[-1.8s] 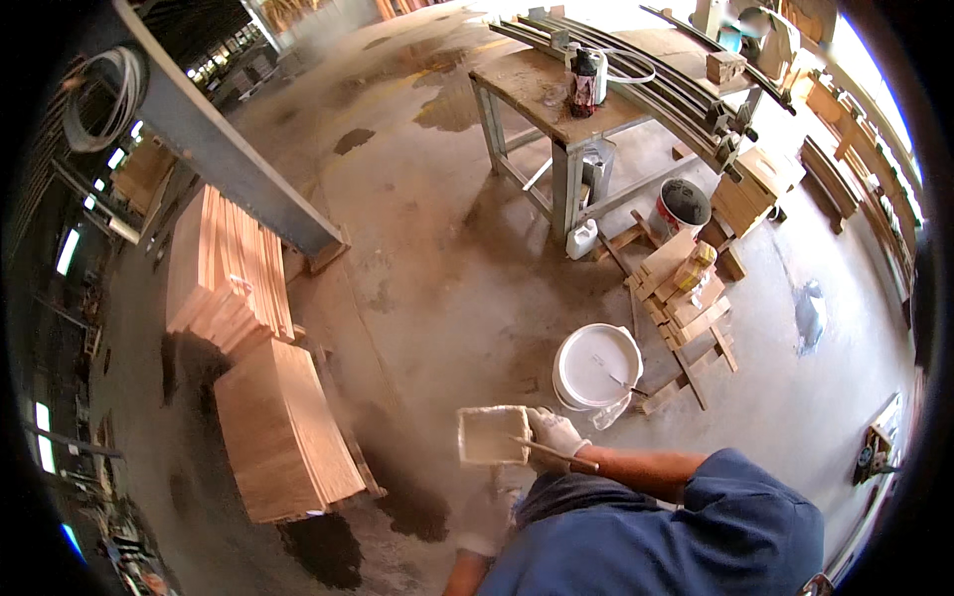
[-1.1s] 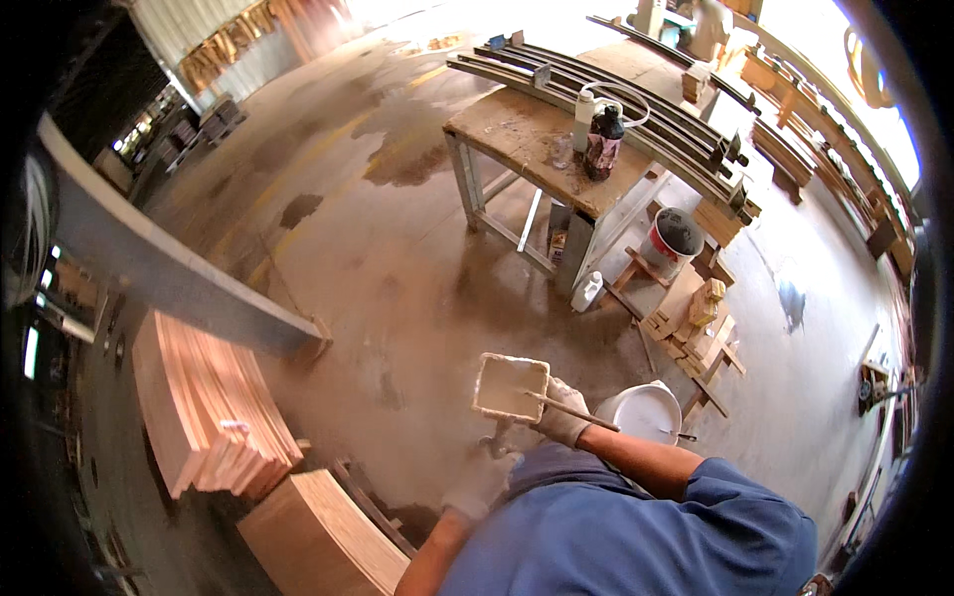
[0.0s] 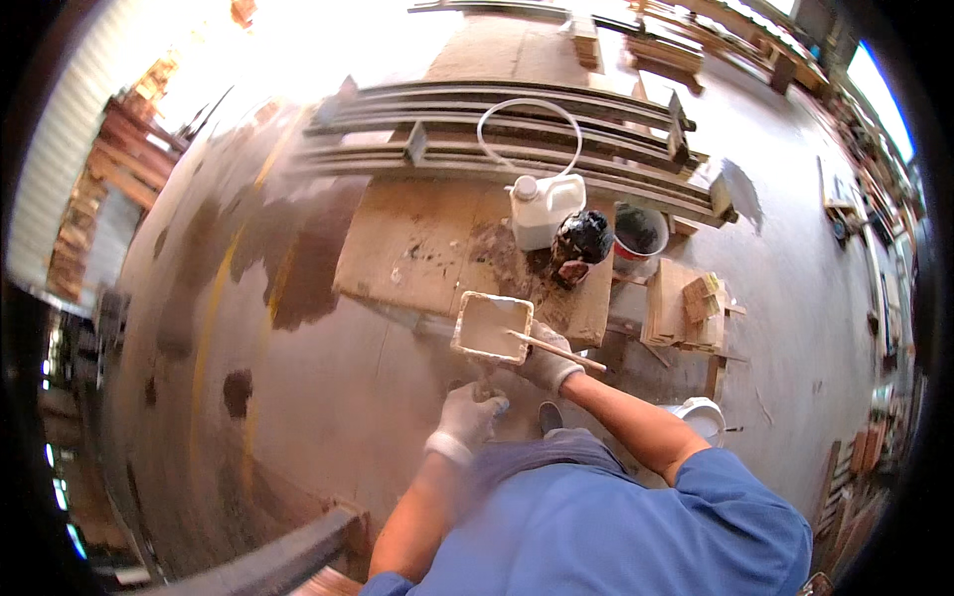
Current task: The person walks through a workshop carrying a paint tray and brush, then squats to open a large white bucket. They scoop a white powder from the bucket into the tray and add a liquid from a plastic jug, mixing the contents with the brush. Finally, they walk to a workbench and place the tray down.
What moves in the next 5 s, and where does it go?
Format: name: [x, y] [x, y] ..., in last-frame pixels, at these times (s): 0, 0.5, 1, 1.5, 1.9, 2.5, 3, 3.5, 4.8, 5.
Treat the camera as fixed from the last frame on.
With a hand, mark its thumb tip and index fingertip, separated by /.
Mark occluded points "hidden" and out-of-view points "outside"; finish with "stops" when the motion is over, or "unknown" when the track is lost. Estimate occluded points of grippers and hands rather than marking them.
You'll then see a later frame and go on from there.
square mixing tray with handle: [492, 328] [485, 267] [462, 260] [461, 263] [474, 267] [482, 263] stops
wooden stirring stick: [556, 350] [516, 277] [494, 272] stops
black-stained bottle with pink label: [578, 247] [578, 247] [578, 247] [574, 241] [537, 228] [488, 221] [487, 223] [484, 220] stops
left hand: [507, 400]/[505, 397] [472, 329]/[472, 328] [464, 315]/[462, 317] [459, 320]/[453, 324] [459, 323]/[458, 324] [461, 315]/[458, 317] stops
right hand: [504, 356]/[513, 332] [483, 310]/[497, 286] [538, 318]/[560, 296] [566, 262]/[590, 233] [562, 271]/[570, 218] [546, 234]/[534, 196] [547, 241]/[534, 199] [545, 239]/[533, 199] [542, 252]/[534, 200] [545, 261]/[538, 208]

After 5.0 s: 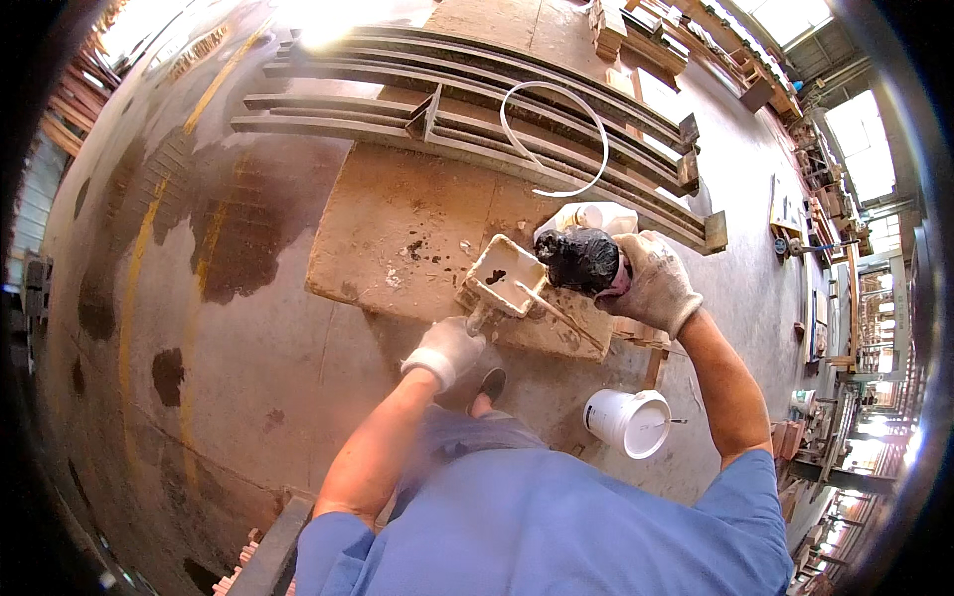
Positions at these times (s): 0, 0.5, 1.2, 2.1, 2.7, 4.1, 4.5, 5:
black-stained bottle with pink label: [583, 261] [619, 248] [458, 159] [467, 171] stops
white plastic jug: [586, 219] [586, 219] [586, 219] [583, 240] [612, 253] [602, 277] [600, 273] [595, 268]
left hand: [479, 337]/[471, 331] [479, 337]/[469, 334] [486, 339]/[475, 332] [480, 340]/[457, 332] [580, 226]/[597, 185] [516, 192]/[505, 224] [505, 197]/[497, 229] [506, 199]/[485, 229]
right hand: [607, 305]/[611, 248] [620, 283]/[633, 225] [456, 184]/[472, 153] [609, 237]/[613, 224] [616, 245]/[633, 226] [589, 272]/[581, 236] [582, 267]/[572, 233] [579, 263]/[571, 232]

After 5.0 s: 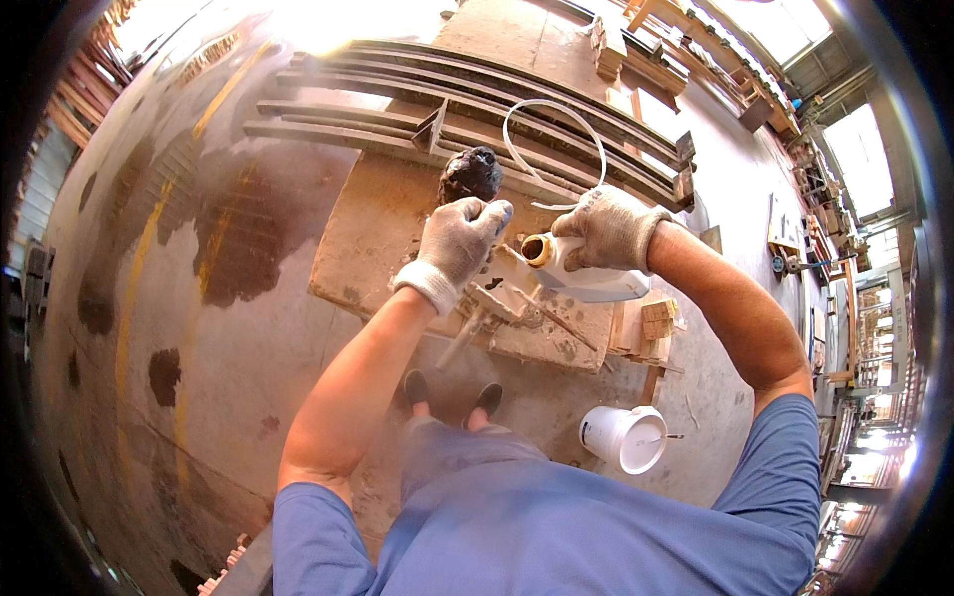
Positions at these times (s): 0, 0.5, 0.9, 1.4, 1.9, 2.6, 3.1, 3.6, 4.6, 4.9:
wooden stirring stick: [555, 317] [555, 317] [555, 317] [555, 317] [555, 317] [555, 317] [555, 317] [555, 315] [532, 270] [534, 271]
white plastic jug: [590, 273] [587, 273] [584, 271] [594, 257] [596, 249] [576, 260] [577, 243] stops
left hand: [506, 206]/[485, 234] [506, 208]/[489, 235] [507, 208]/[495, 233] [580, 212]/[567, 198] [590, 202]/[583, 177] [587, 227]/[584, 215] [584, 218]/[582, 206] [552, 219]/[548, 199] [483, 336]/[482, 338] [483, 337]/[481, 340]
right hand: [574, 268]/[568, 240] [572, 268]/[565, 241] [569, 264]/[565, 237] [595, 244]/[590, 207] [599, 229]/[600, 201] [578, 242]/[591, 228] [603, 253]/[613, 233] [543, 320]/[544, 302] [540, 256]/[544, 272] [535, 259]/[541, 276]

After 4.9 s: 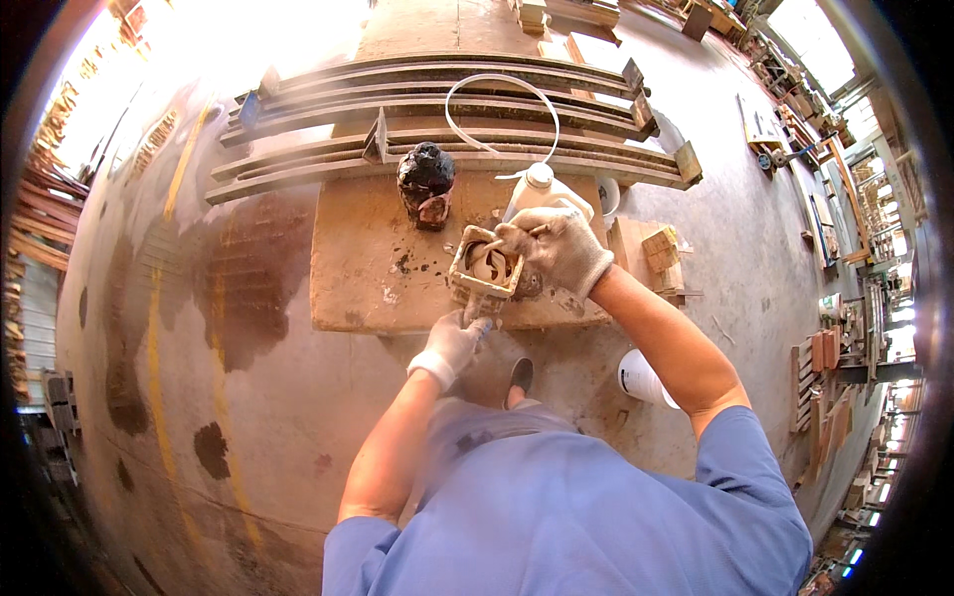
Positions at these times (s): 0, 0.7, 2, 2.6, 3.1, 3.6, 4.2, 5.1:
right hand: [506, 233]/[518, 247] [506, 239]/[520, 246] [505, 240]/[519, 248] [521, 240]/[528, 250] [508, 237]/[520, 244] [508, 249]/[519, 257] [509, 255]/[516, 261] [507, 231]/[520, 238]

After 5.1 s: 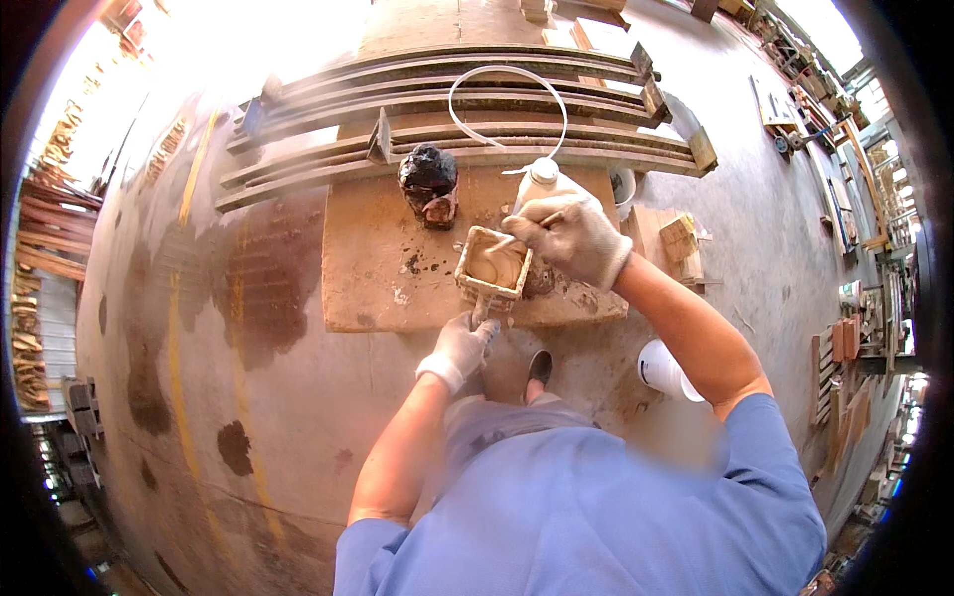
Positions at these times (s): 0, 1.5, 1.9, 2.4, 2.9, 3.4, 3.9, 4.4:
wooden stirring stick: [516, 235] [502, 241] [507, 244] [497, 242] [513, 251] [511, 234] [517, 251] [505, 241]
right hand: [511, 233]/[525, 239] [499, 235]/[513, 234] [488, 237]/[510, 244] [485, 240]/[499, 241] [495, 247]/[515, 253] [500, 235]/[512, 240] [499, 242]/[512, 247] [491, 238]/[507, 241]

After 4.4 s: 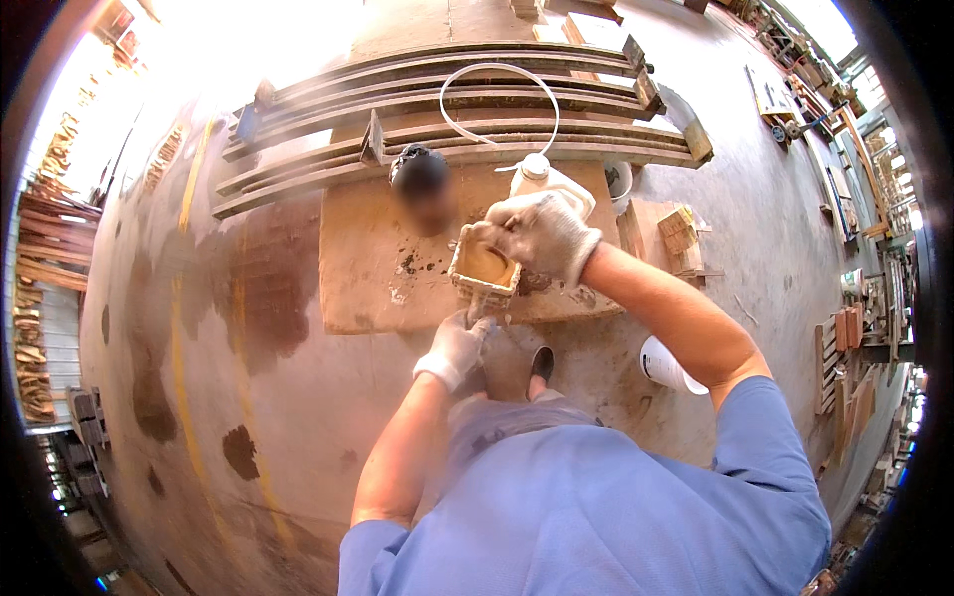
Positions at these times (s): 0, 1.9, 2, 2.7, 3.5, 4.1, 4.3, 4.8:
square mixing tray with handle: [484, 262] [486, 263] [488, 261] [479, 260] [584, 375] [705, 458] [722, 470] [774, 477]
wooden stirring stick: [496, 237] [501, 233] [530, 243] [538, 241] [633, 397] [711, 482] [722, 497] [774, 512]
left hand: [490, 321]/[490, 326] [491, 319]/[486, 326] [491, 319]/[486, 326] [481, 327]/[479, 326] [562, 436]/[558, 435] [675, 503]/[673, 500] [698, 501]/[695, 498] [771, 487]/[768, 485]
right hand: [482, 235]/[500, 238] [492, 234]/[500, 241] [515, 250]/[514, 239] [493, 306]/[514, 301] [571, 405]/[580, 400] [675, 483]/[675, 479] [696, 487]/[693, 484] [752, 481]/[749, 480]

